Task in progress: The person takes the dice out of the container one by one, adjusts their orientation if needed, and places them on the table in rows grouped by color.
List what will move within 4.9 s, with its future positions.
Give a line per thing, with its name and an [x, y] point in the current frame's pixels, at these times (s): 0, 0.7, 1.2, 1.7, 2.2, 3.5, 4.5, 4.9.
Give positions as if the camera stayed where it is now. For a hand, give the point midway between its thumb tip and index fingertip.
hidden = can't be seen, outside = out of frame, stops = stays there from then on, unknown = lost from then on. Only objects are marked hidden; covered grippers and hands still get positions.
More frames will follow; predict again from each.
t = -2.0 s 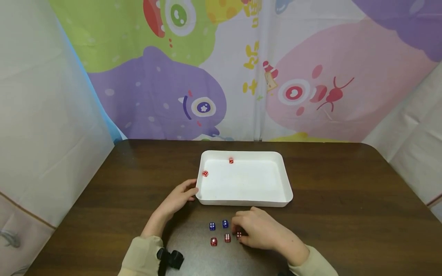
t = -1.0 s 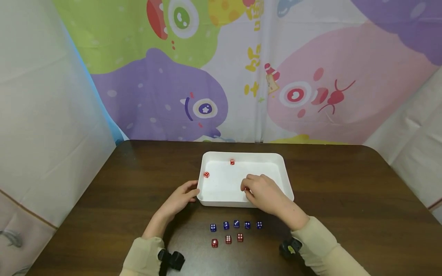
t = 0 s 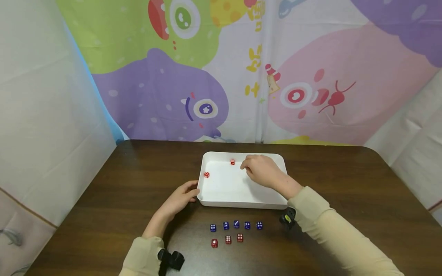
red die: [233, 162] [233, 162] [233, 162] [232, 163] [235, 167] [239, 173] [249, 179] [256, 187]
right hand: [241, 167] [240, 160] [236, 160] [229, 163] [235, 169] [237, 173] [242, 179] [248, 186]

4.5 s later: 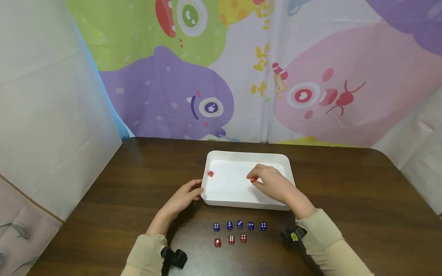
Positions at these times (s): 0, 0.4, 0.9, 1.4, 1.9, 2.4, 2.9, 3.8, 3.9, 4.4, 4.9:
red die: [253, 179] [260, 188] [261, 202] [262, 205] [258, 215] [254, 228] [255, 233] stops
right hand: [246, 179] [253, 186] [255, 199] [256, 201] [253, 211] [251, 223] [253, 228] [251, 230] [251, 230] [245, 214] [235, 190]

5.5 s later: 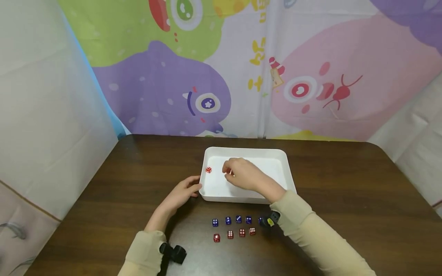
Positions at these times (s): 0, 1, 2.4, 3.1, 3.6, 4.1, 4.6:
red die: [209, 169] [209, 169] [221, 171] [229, 178] [235, 186] [244, 193] [249, 201]
right hand: [222, 172] [207, 167] [218, 173] [224, 177] [229, 184] [238, 192] [243, 199]

